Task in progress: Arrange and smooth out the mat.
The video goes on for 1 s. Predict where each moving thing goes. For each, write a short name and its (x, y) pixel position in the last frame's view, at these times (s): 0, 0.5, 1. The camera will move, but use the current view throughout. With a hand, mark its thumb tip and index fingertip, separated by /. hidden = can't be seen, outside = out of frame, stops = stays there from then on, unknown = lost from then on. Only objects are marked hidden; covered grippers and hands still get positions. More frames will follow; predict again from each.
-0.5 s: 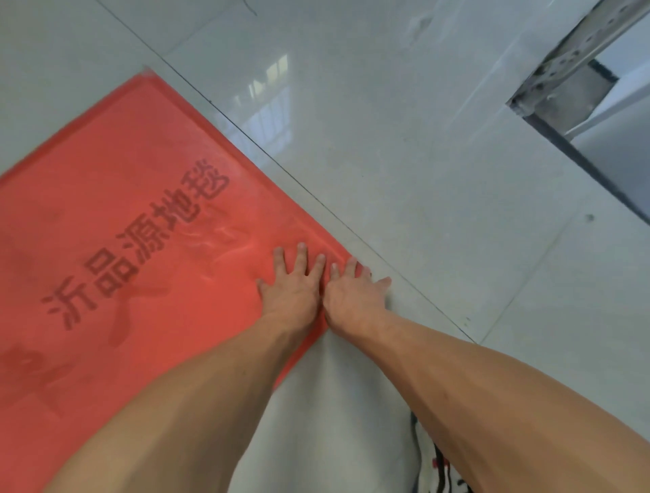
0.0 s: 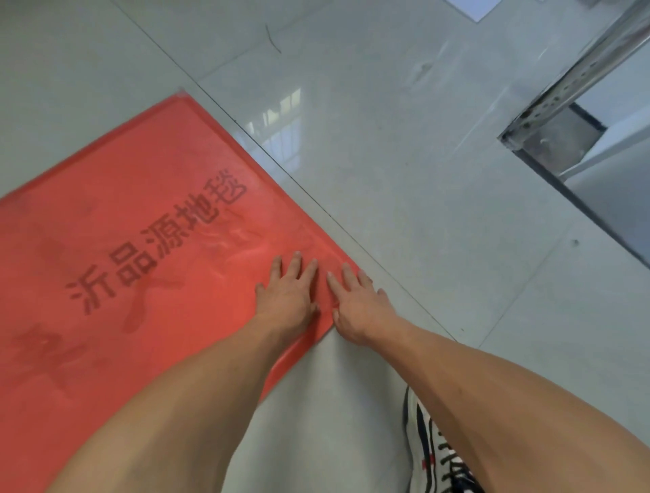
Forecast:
right hand: (334, 307)/(330, 270) (326, 306)/(318, 277) (330, 306)/(317, 276)

